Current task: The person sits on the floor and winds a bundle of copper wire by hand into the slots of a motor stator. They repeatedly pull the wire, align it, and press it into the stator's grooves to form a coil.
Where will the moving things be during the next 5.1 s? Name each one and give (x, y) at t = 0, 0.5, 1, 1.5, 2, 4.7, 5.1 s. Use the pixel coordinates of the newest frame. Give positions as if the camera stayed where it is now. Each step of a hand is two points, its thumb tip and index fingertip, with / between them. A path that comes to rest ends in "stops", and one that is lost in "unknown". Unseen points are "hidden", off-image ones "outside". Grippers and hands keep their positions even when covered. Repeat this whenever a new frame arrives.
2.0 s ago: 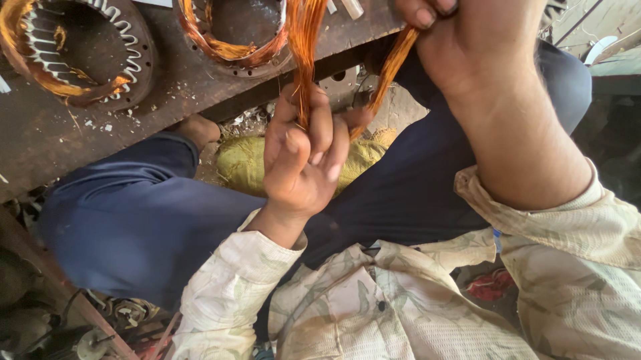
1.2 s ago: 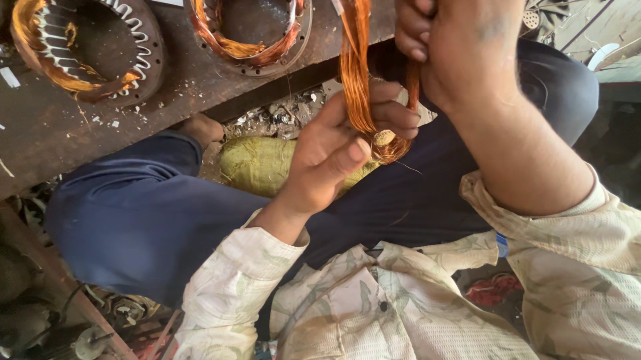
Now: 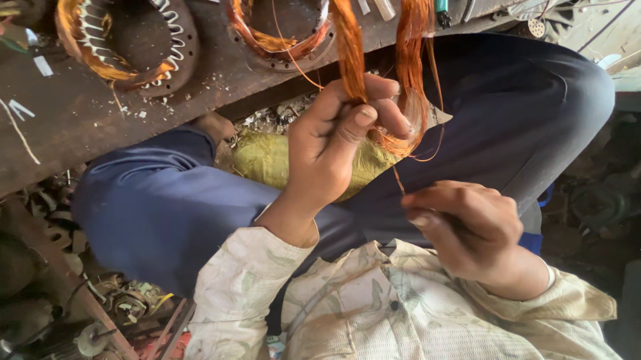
loose copper wire coil: (383, 60) (353, 62) (351, 49) (357, 61) (356, 65) (424, 95) (425, 96)
left hand: (370, 111)/(385, 95) (343, 108)/(370, 60) (345, 111)/(367, 68) (295, 105)/(341, 90) (296, 102)/(341, 87) (348, 112)/(392, 108) (340, 105)/(390, 109)
right hand: (420, 201)/(420, 195) (419, 205)/(408, 190) (383, 230)/(360, 219) (354, 280)/(338, 260) (359, 308)/(361, 292) unknown

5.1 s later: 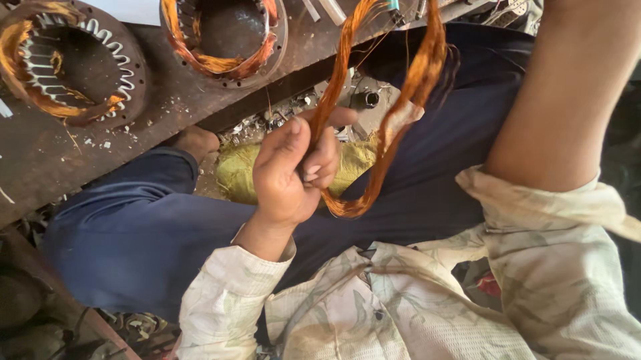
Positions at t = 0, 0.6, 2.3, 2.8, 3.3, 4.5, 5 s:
loose copper wire coil: (379, 100) (378, 112) (399, 106) (407, 93) (398, 68) (372, 168) (345, 176)
left hand: (293, 119)/(348, 116) (256, 133)/(349, 120) (388, 263)/(405, 176) (416, 225)/(429, 159) (285, 165)/(344, 143) (287, 244)/(321, 227) (260, 247)/(294, 231)
right hand: (441, 12)/(453, 2) (432, 40)/(445, 27) unknown

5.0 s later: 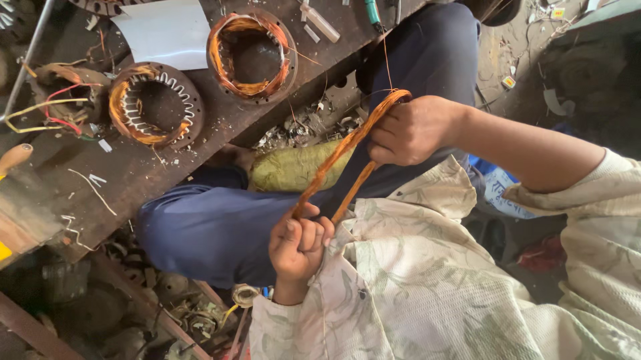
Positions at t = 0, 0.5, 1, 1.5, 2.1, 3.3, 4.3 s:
loose copper wire coil: (351, 160) (333, 147) (359, 140) (374, 139) (371, 143) (368, 160) (366, 160)
left hand: (288, 224)/(314, 209) (267, 207)/(288, 197) (311, 183)/(327, 165) (309, 156)/(311, 87) (256, 120)/(270, 95) (351, 157)/(356, 141) (348, 129)/(344, 133)
right hand: (378, 154)/(389, 144) (396, 152)/(396, 141) (409, 111)/(387, 129) (377, 156)/(376, 148) (387, 161)/(380, 154) (385, 164)/(386, 157) (389, 129)/(363, 138)

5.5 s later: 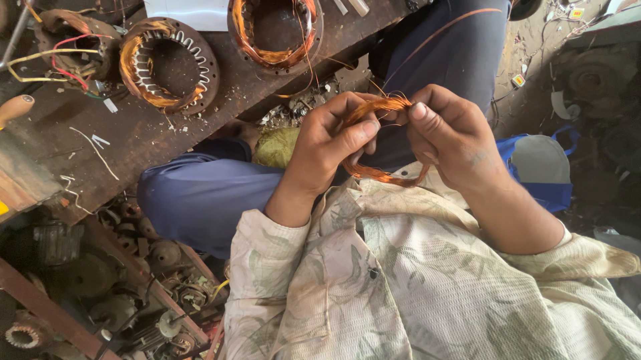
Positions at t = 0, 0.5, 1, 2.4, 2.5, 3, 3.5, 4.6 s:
loose copper wire coil: (386, 140) (381, 141) (379, 129) (372, 135) (374, 135) (376, 136) (377, 135) (400, 150)
left hand: (370, 127)/(381, 113) (372, 144)/(369, 136) (352, 117)/(351, 114) (374, 95)/(362, 103) (371, 93)/(366, 101) (358, 92)/(362, 95) (362, 96)/(363, 93) (327, 84)/(329, 64)
right hand: (421, 104)/(407, 119) (428, 99)/(404, 113) (422, 106)/(407, 107) (414, 119)/(404, 125) (420, 114)/(406, 119) (435, 105)/(413, 114) (439, 110)/(418, 111) (425, 135)/(431, 130)

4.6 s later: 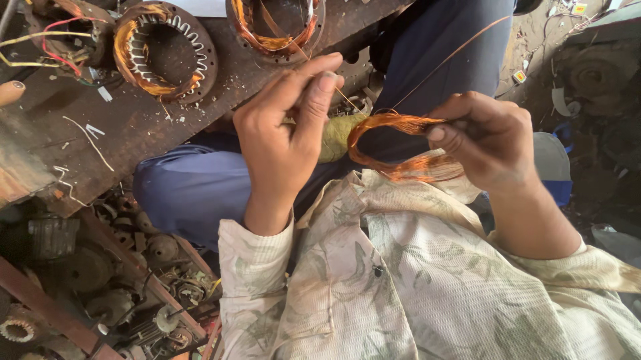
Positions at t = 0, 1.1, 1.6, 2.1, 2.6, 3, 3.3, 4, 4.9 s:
loose copper wire coil: (403, 146) (420, 142) (464, 126) (484, 128) (420, 125) (419, 132) (418, 136) (415, 139) (412, 138)
left hand: (329, 77)/(332, 56) outside (408, 118)/(418, 80) (417, 129)/(421, 118) (349, 93)/(371, 75) (369, 106)/(383, 96) (374, 108)/(388, 111) (380, 107)/(390, 109) (384, 106)/(391, 109)
right hand: (428, 131)/(434, 125) (460, 109)/(448, 110) (518, 98)/(509, 95) (541, 95)/(530, 95) (467, 110)/(460, 107) (468, 105)/(460, 105) (462, 98)/(465, 84) (433, 137)/(445, 141) (425, 119)/(438, 115)

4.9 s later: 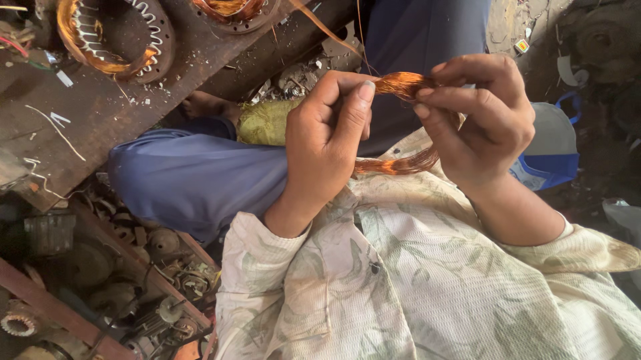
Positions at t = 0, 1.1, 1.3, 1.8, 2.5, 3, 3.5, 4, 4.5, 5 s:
loose copper wire coil: (401, 122) (400, 114) (411, 118) (335, 122) (319, 75) (302, 116) (295, 112) (303, 124) (291, 137) (278, 126)
left hand: (368, 87)/(377, 89) (395, 111)/(370, 49) (381, 122)/(369, 70) (304, 114)/(297, 99) (267, 27)/(290, 6) (260, 83)/(280, 68) (251, 87)/(277, 75) (218, 94)/(269, 81) (217, 94)/(247, 77) (199, 100)/(210, 86)
right hand: (415, 99)/(429, 94) (413, 108)/(429, 100) (423, 118)/(438, 105) (378, 119)/(382, 115) (354, 22)/(358, 12) (326, 54)/(333, 41) (325, 99)/(329, 82) (320, 133)/(299, 121) (336, 128)/(334, 131) (377, 70)/(366, 86)

